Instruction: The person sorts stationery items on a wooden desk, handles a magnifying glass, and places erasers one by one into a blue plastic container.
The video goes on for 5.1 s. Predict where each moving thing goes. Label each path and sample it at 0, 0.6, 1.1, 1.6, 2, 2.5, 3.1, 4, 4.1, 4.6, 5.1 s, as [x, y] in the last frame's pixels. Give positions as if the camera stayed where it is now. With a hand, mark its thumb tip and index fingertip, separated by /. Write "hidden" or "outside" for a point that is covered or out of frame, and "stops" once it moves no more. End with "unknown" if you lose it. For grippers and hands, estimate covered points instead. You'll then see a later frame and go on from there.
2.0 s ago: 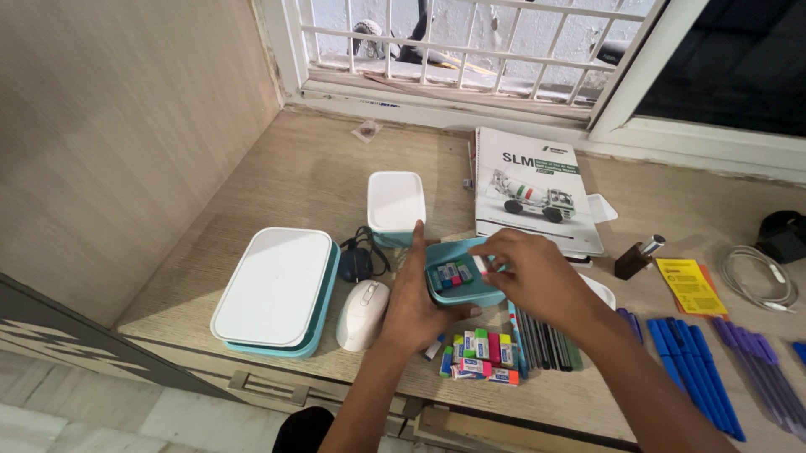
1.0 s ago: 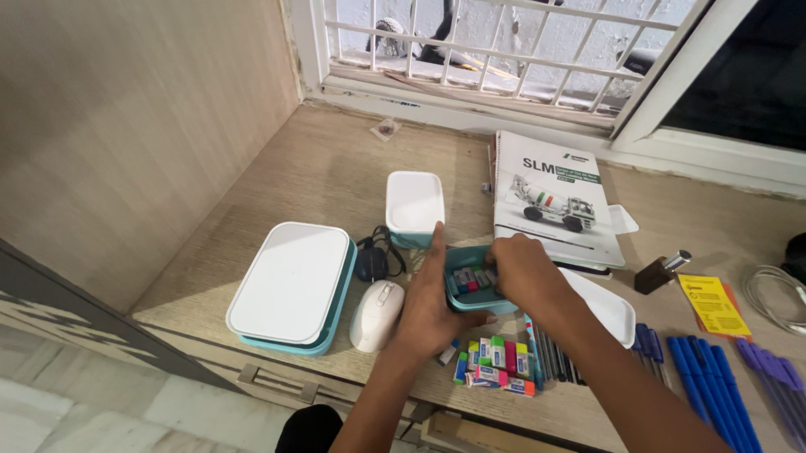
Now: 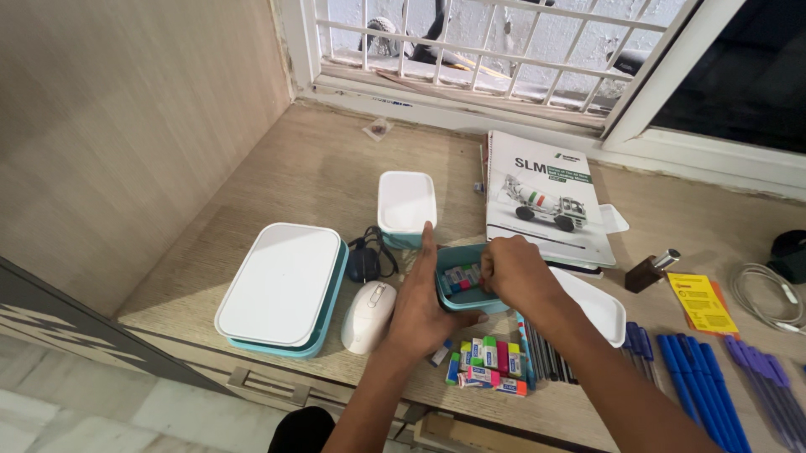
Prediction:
pink eraser in white sleeve: [484, 376] [484, 376] [484, 376] [484, 376] [481, 378] [516, 283] [494, 271] [489, 275] [488, 276] [490, 278] hidden
right hand: [489, 278]/[489, 281] [507, 269]/[508, 264] [515, 370]/[504, 343] [499, 386]/[467, 374] [492, 390]/[468, 372] [524, 305]/[513, 268] [513, 277]/[493, 267] [505, 269]/[497, 269] [502, 269]/[496, 271] [498, 278]/[491, 275] [501, 288]/[480, 281]

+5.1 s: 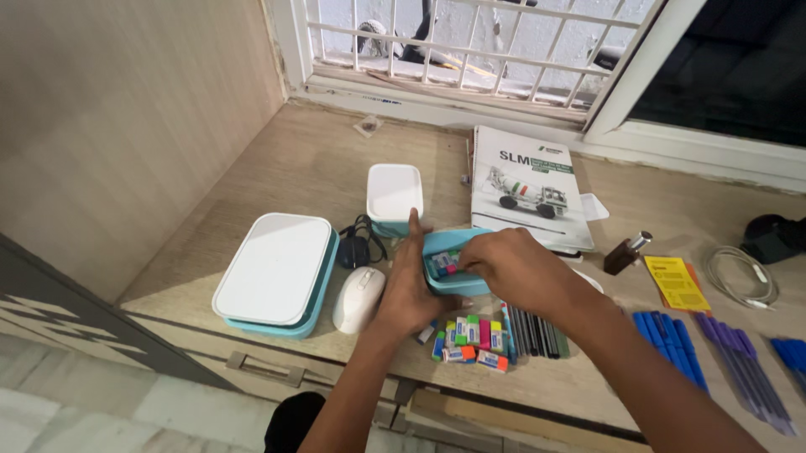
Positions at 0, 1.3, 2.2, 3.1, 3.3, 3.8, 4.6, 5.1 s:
left hand: [464, 308]/[405, 210] [461, 293]/[401, 210] [476, 308]/[413, 213] [477, 310]/[416, 215] [476, 309]/[418, 213] [471, 308]/[432, 237] [456, 302]/[432, 264] [443, 298]/[432, 260]
right hand: [481, 268]/[462, 262] [429, 372]/[429, 336] [480, 372]/[486, 362] [483, 370]/[490, 368] [469, 391]/[477, 385] outside [367, 429]/[368, 430] [378, 399]/[377, 399]

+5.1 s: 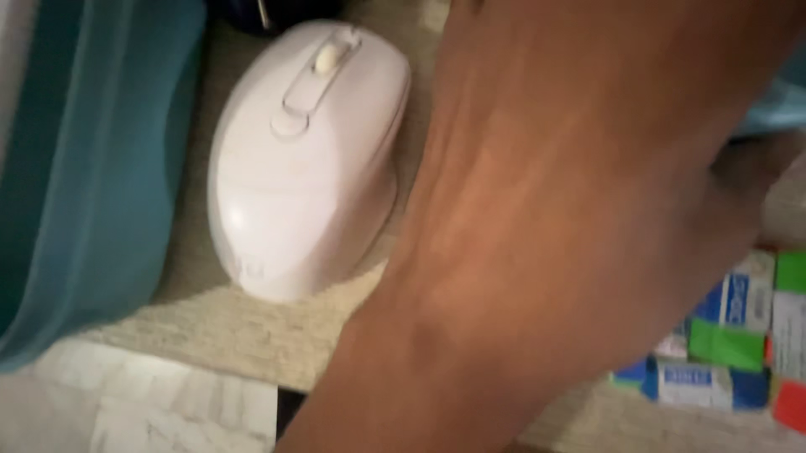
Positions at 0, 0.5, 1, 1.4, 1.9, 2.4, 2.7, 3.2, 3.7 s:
left hand: [751, 261]/[772, 76] outside outside unknown
right hand: [452, 270]/[452, 269] [472, 255]/[471, 252] [512, 288]/[507, 284] [585, 393]/[570, 383] unknown

